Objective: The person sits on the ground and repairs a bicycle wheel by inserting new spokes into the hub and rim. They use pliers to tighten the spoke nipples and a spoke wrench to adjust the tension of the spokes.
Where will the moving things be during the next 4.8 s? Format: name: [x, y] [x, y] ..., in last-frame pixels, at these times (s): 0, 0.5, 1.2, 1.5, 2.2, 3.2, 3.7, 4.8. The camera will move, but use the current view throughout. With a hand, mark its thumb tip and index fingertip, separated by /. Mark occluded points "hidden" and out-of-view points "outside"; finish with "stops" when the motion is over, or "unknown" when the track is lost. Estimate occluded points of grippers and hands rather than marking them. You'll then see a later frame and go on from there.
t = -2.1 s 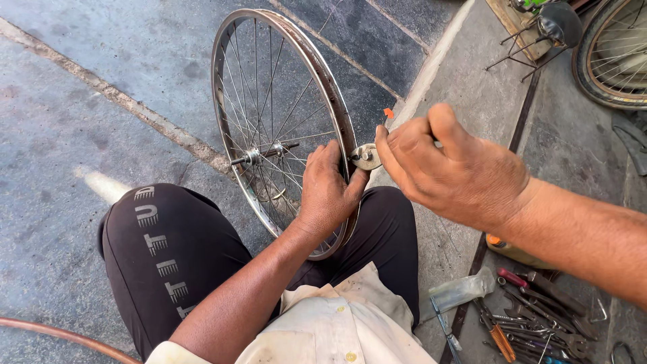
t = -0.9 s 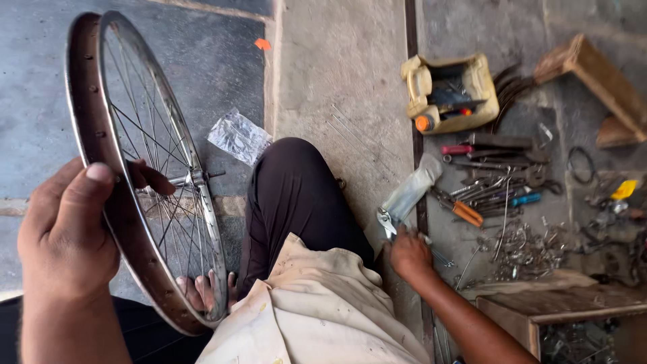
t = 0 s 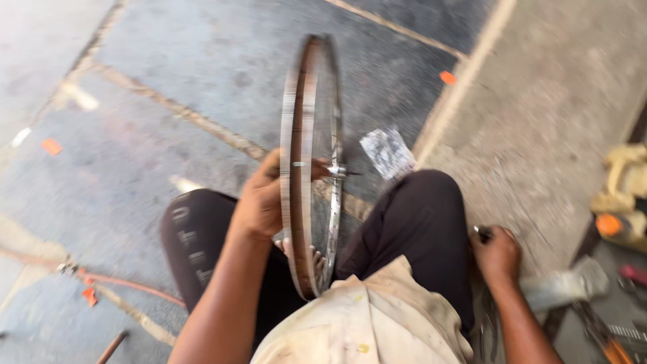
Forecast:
metal spoked bicycle wheel: [313, 170] [318, 174] [321, 175] [318, 171] [302, 162] [333, 159] [334, 156] [297, 198]
small round spoke wrench: [482, 234] [485, 215] [442, 189] [453, 196] [493, 252] [481, 265] stops
thin steel spoke: hidden hidden hidden hidden hidden [539, 193] [493, 153] [288, 157]
left hand: [297, 174]/[302, 164] [305, 166]/[315, 155] [310, 169]/[323, 153] [278, 133]/[283, 127] [282, 146]/[286, 118] [322, 163]/[313, 128] [372, 206]/[367, 192] [310, 168]/[310, 146]
right hand: [473, 233]/[482, 234] [478, 218]/[486, 216] [441, 197]/[449, 194] [448, 203]/[457, 198] [484, 255]/[498, 254] [536, 194]/[540, 192] [480, 164]/[487, 149] [383, 193]/[375, 196]

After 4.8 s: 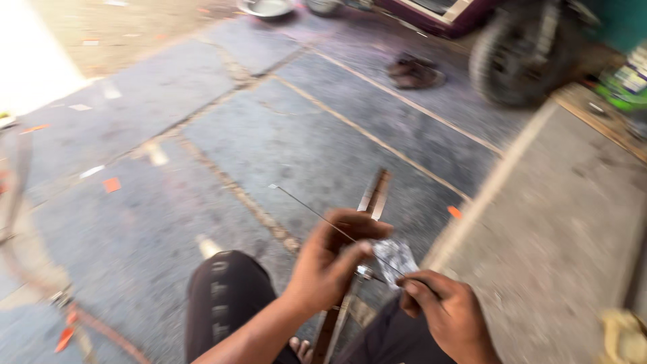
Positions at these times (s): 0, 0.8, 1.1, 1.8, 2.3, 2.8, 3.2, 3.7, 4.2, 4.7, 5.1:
metal spoked bicycle wheel: [352, 265] [307, 248] [302, 250] [302, 250] [320, 244] [325, 238] [318, 241] [317, 243] [303, 245] [327, 252] [334, 248]
thin steel spoke: [342, 233] [320, 222] [293, 245] [183, 233] [229, 224] [275, 251] [294, 251] [289, 254] [300, 258] [369, 280] [393, 287]
left hand: [366, 244]/[370, 227] [360, 242]/[357, 241] [339, 256]/[343, 246] [173, 221]/[191, 220] [228, 218]/[246, 221] [269, 242]/[274, 244] [284, 245]/[287, 250] [285, 246]/[287, 250] [305, 259]/[306, 265] [309, 249]/[317, 262] [322, 253]/[322, 255]
right hand: [410, 284]/[402, 285] [394, 271]/[386, 271] [381, 276]/[374, 275] [332, 233]/[333, 234] [355, 257]/[355, 254] [358, 256]/[359, 254] [354, 258]/[356, 256] [353, 259]/[355, 256] [378, 260]/[368, 259] [396, 292]/[398, 293] [430, 307]/[433, 315]

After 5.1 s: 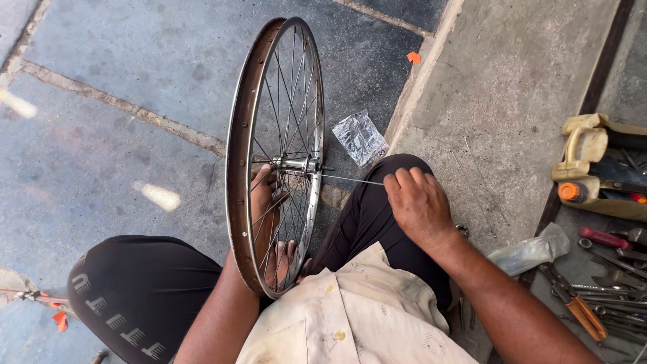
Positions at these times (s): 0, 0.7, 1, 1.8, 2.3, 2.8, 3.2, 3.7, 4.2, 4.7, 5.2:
metal spoked bicycle wheel: [276, 160] [274, 161] [269, 159] [287, 157] [293, 174] [271, 165] [273, 177] [268, 188] [264, 193] [247, 204] [244, 208]
thin steel spoke: [349, 179] [348, 177] [364, 191] [377, 165] [366, 151] [320, 186] [280, 175] [269, 178] [280, 169] [268, 163] [264, 160]
left hand: [268, 168]/[270, 170] [265, 167]/[270, 172] [268, 169]/[269, 169] [237, 149]/[250, 141] [280, 183]/[270, 115] [245, 147]/[228, 89] [238, 113]/[227, 89] [225, 122]/[234, 114] [231, 128]/[244, 122] [206, 137]/[240, 134] [210, 138]/[245, 127]
right hand: [391, 186]/[395, 193] [383, 179]/[386, 178] [403, 209]/[414, 207] [481, 178]/[478, 169] [351, 160]/[358, 164] [343, 230]/[341, 210] [281, 183]/[284, 170] [271, 180]/[270, 168] [282, 149]/[283, 146] [269, 174]/[270, 147] [271, 176]/[272, 154]

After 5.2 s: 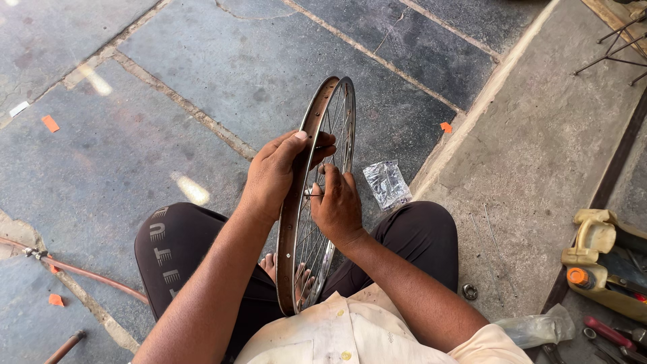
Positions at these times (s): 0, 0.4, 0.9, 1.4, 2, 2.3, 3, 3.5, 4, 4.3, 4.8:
metal spoked bicycle wheel: [315, 194] [317, 196] [325, 195] [366, 157] [344, 186] [351, 187] [342, 190] [343, 186] [344, 178] stops
small silver spoke nipple: hidden hidden hidden [485, 258] [472, 211] [380, 166] [366, 157] hidden hidden hidden hidden
left hand: [299, 135]/[323, 136] [301, 135]/[325, 134] [309, 140]/[329, 143] [347, 156]/[360, 151] [348, 181]/[353, 164] [361, 184]/[361, 162] [364, 189]/[365, 163] [356, 186]/[359, 159] [347, 186]/[350, 163] [343, 186]/[344, 162] [342, 186]/[344, 161]
right hand: [314, 188]/[323, 168] [316, 191]/[325, 172] [358, 220]/[363, 197] [488, 263]/[491, 255] [468, 218]/[471, 211] [392, 175]/[396, 162] [367, 155]/[370, 150] [357, 162]/[362, 160] [354, 169]/[357, 158] [350, 163]/[354, 155] [347, 166]/[353, 154]

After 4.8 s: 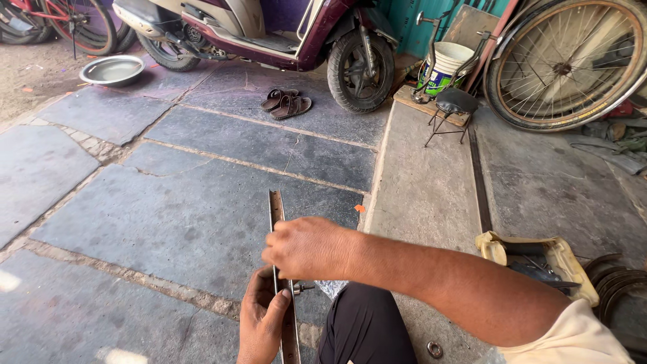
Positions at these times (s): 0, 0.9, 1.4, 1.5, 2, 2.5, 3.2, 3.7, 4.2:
left hand: [286, 292]/[280, 269] [272, 283]/[279, 268] [278, 270]/[285, 264] [280, 271]/[288, 265] [279, 275]/[287, 261] stops
right hand: [280, 273]/[283, 260] [274, 276]/[278, 261] [276, 274]/[276, 263] [277, 274]/[276, 264] [276, 278]/[273, 268] [274, 278]/[271, 261] [280, 284]/[280, 271] stops

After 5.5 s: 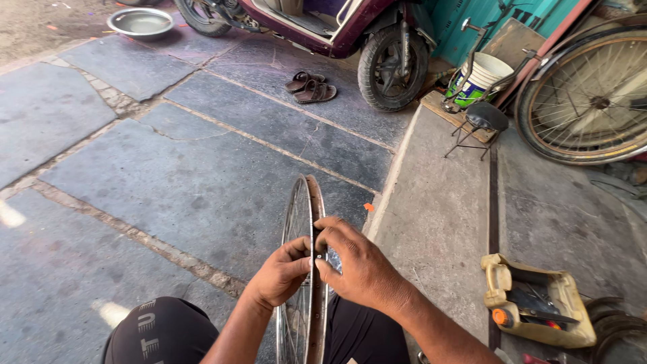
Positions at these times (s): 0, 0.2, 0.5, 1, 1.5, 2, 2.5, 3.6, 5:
left hand: [316, 259]/[321, 250] [317, 259]/[324, 250] [317, 257]/[322, 250] [324, 259]/[327, 254] [325, 257]/[330, 253] [326, 260]/[331, 256] [323, 255]/[331, 253] [323, 256]/[334, 253] [317, 253]/[326, 246]
right hand: [318, 263]/[324, 251] [319, 260]/[324, 248] [318, 259]/[325, 249] [323, 257]/[329, 248] [324, 259]/[331, 248] [327, 259]/[330, 247] [326, 259]/[329, 248] [326, 259]/[329, 247] [326, 267]/[323, 235]

